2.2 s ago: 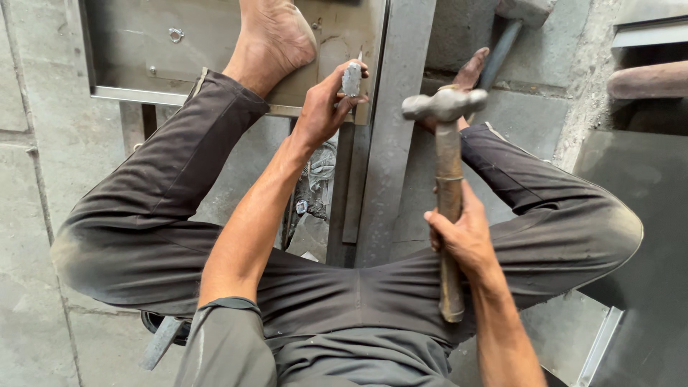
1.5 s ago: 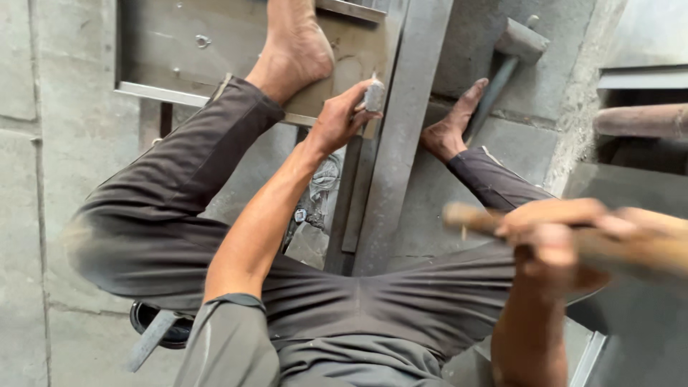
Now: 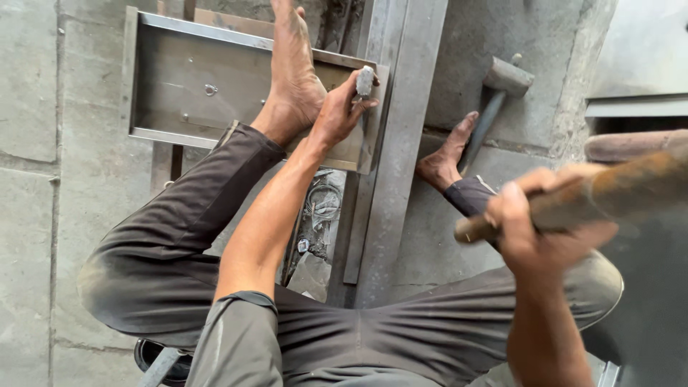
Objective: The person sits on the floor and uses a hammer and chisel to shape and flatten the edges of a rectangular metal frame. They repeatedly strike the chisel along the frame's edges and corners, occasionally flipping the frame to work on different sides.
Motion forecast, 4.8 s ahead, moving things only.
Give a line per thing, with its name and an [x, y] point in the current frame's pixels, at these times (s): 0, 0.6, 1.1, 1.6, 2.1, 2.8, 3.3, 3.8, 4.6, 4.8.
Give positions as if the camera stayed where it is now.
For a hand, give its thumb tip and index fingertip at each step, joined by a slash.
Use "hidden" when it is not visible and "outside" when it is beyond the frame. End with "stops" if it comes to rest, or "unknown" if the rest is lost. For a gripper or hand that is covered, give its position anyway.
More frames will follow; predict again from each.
rectangular sheet-metal tray frame: [254, 91] [254, 91] [254, 91] [254, 91] [254, 91] [254, 91] [254, 91] [254, 91] [263, 77] [281, 85]
ball-peen hammer: [613, 191] [496, 119] [536, 108] [439, 132] [416, 147] [464, 138] [435, 131] [406, 155] [446, 165] [446, 165]
wide-blade steel chisel: [364, 86] [359, 85] [377, 86] [366, 90] [363, 116] [371, 106] [374, 90] [356, 115] [333, 226] [332, 247]
left hand: [375, 102]/[372, 79] [373, 99]/[368, 76] [384, 101]/[379, 69] [377, 95]/[376, 73] [373, 131]/[369, 109] [376, 118]/[374, 91] [380, 102]/[379, 77] [368, 133]/[365, 108] [344, 229]/[329, 213] [343, 249]/[328, 233]
right hand: [496, 189]/[514, 182] [474, 179]/[524, 115] [504, 174]/[589, 113] [437, 163]/[454, 96] [423, 183]/[436, 124] [455, 183]/[490, 124] [432, 171]/[459, 105] [416, 190]/[428, 140] [369, 117]/[393, 91] [388, 118]/[403, 92]

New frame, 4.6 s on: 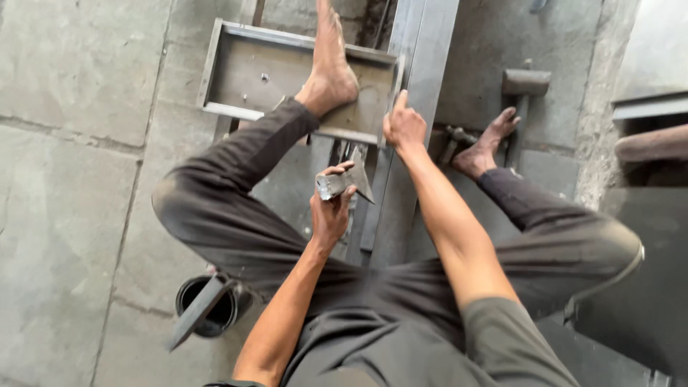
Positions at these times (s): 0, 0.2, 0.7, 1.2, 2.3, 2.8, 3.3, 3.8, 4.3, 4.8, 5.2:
rectangular sheet-metal tray frame: [301, 82] [316, 90] [382, 122] [378, 108] stops
wide-blade steel chisel: [344, 181] [341, 195] [425, 139] [424, 159] [419, 145] [419, 140] [430, 112] [420, 133] [420, 113] [421, 108] [424, 104]
wooden mallet with grey handle: [523, 99] [523, 99] [523, 99] [492, 116] [479, 207] [477, 183] [474, 154] [473, 176] [534, 165] [492, 118] [467, 168]
left hand: [353, 184]/[341, 170] [350, 197]/[338, 182] [436, 148]/[430, 130] [431, 162]/[424, 147] [419, 142]/[404, 144] [419, 137]/[400, 134] [435, 105]/[405, 105] [422, 130]/[402, 131] [422, 102]/[386, 83] [427, 103]/[400, 99] [430, 97]/[399, 92]
right hand: [387, 114]/[408, 91] [406, 117]/[419, 94] [456, 152]/[470, 130] [474, 173]/[495, 161] [468, 224]/[467, 213] [458, 205]/[462, 193] [478, 170]/[470, 173] [463, 195]/[476, 193] [483, 177]/[488, 175] [459, 148]/[485, 128] [443, 203]/[469, 185]

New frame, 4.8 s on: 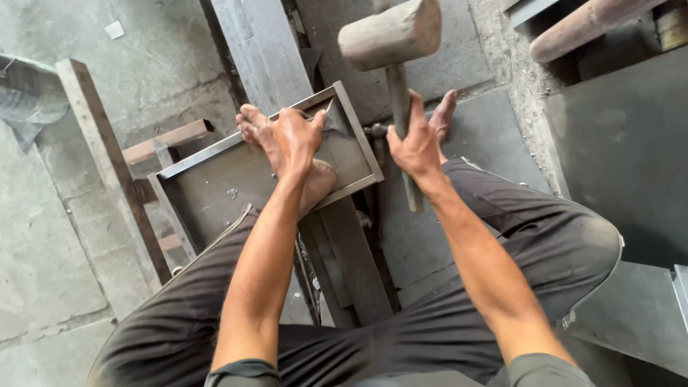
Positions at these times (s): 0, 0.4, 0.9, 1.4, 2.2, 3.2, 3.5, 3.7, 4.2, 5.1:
wide-blade steel chisel: [323, 116] [323, 110] [349, 144] [348, 131] [334, 108] [332, 108] [332, 104] [317, 91] [299, 94] [316, 110]
wooden mallet with grey handle: [398, 81] [399, 158] [452, 185] [443, 155] [409, 119] [407, 161] [401, 147] [381, 129] [403, 74] [351, 37]
long flat steel bar: [330, 263] [330, 263] [330, 263] [330, 263] [330, 263] [330, 263] [330, 263] [330, 263] [330, 263] [320, 226]
left hand: [324, 111]/[297, 119] [322, 103]/[293, 113] [348, 129]/[343, 140] [350, 125]/[340, 118] [333, 113]/[317, 93] [336, 115]/[321, 97] [335, 114]/[318, 92] [325, 105]/[306, 83] [297, 104]/[285, 79] [317, 117]/[310, 101]
right hand: [386, 127]/[401, 89] [400, 191]/[414, 160] [429, 202]/[443, 157] [423, 180]/[428, 142] [395, 143]/[401, 107] [413, 184]/[412, 149] [409, 174]/[408, 143] [390, 156]/[389, 127] [392, 106]/[418, 68] [338, 286]/[322, 280]

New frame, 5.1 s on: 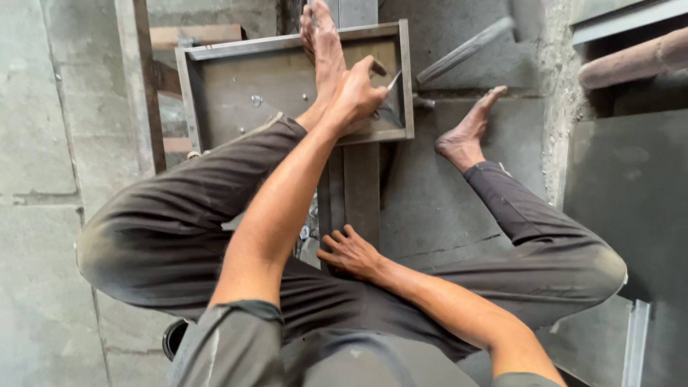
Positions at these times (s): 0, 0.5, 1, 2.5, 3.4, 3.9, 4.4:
rectangular sheet-metal tray frame: [296, 91] [296, 91] [311, 94] [235, 109] [220, 124] stops
ball-peen hammer: [419, 108] [419, 108] [419, 108] [419, 108] [419, 108] [431, 115] [449, 75]
wide-blade steel chisel: [385, 84] [381, 104] [391, 98] [292, 176] [280, 160] [317, 117] [328, 111]
long flat steel bar: [337, 199] [348, 14] outside stops
left hand: [385, 91]/[381, 72] [380, 103]/[372, 83] [391, 100]/[383, 91] [276, 184]/[254, 158] [274, 171]/[272, 157] [315, 117]/[307, 101] [329, 113]/[336, 127]
right hand: [335, 262]/[321, 252] [361, 194]/[362, 182] [413, 110]/[424, 99] [350, 97]/[357, 68] [398, 110]/[400, 99] [428, 131]/[421, 142] [448, 126]/[458, 110]

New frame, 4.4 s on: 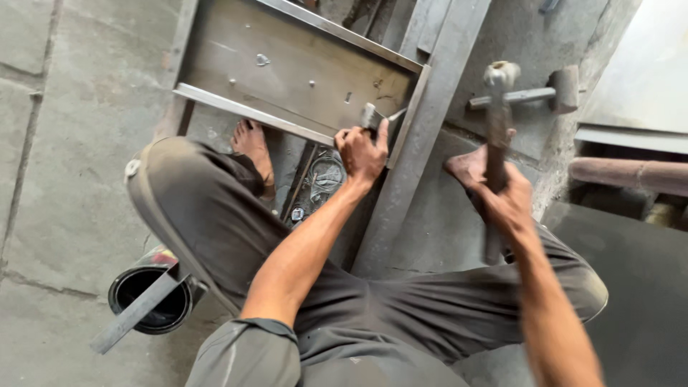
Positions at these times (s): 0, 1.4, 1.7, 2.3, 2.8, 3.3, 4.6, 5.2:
ball-peen hammer: [498, 145] [284, 22] [320, 57] [269, 33] [258, 54] [316, 94] [476, 132] [511, 169]
wide-blade steel chisel: [381, 120] [402, 104] [408, 115] [407, 115] [401, 140] hidden [410, 100] [376, 89]
left hand: [385, 123]/[376, 138] [416, 108]/[407, 120] [419, 107]/[411, 113] [419, 113]/[411, 124] [411, 129]/[408, 130] [410, 139]/[405, 140] [417, 101]/[408, 111] [385, 88]/[371, 96]
right hand: [474, 181]/[484, 174] [422, 122]/[395, 33] [420, 121]/[394, 51] [412, 121]/[385, 34] [407, 144]/[387, 49] [403, 156]/[389, 76] [492, 170]/[508, 107] [510, 196]/[533, 144]

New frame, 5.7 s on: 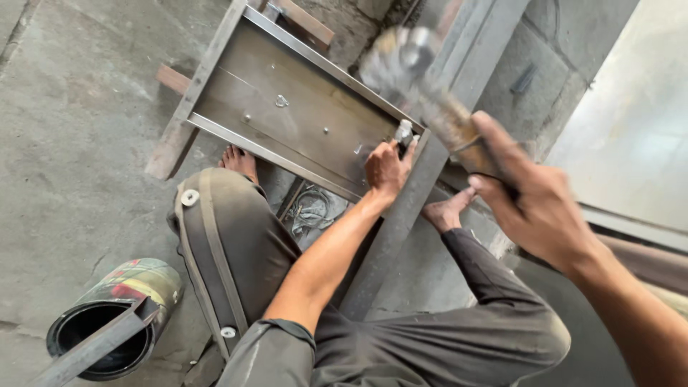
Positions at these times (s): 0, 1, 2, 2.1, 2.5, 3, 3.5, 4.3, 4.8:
rectangular sheet-metal tray frame: [306, 113] [306, 113] [306, 113] [306, 113] [306, 113] [306, 113] [332, 126] [348, 164] [337, 157]
ball-peen hammer: [457, 129] [427, 139] [420, 163] [411, 137] [430, 139] [372, 227] [372, 227] [372, 227] [352, 237]
wide-blade steel chisel: [404, 135] [399, 147] [388, 162] [395, 159] [401, 136] [400, 141] [402, 245] [408, 250] hidden
left hand: [416, 143]/[400, 147] [408, 150]/[393, 158] [399, 164]/[386, 167] [404, 154]/[389, 155] [408, 140]/[392, 149] [404, 152]/[388, 156] [338, 200]/[339, 166] [409, 176]/[414, 142] [409, 189]/[409, 150]
right hand: [475, 182]/[483, 114] [459, 198]/[463, 137] [452, 213]/[447, 155] [456, 210]/[456, 140] [461, 182]/[470, 127] [426, 215]/[430, 203] [416, 232]/[407, 238] [394, 205]/[385, 206] [350, 223]/[365, 221]

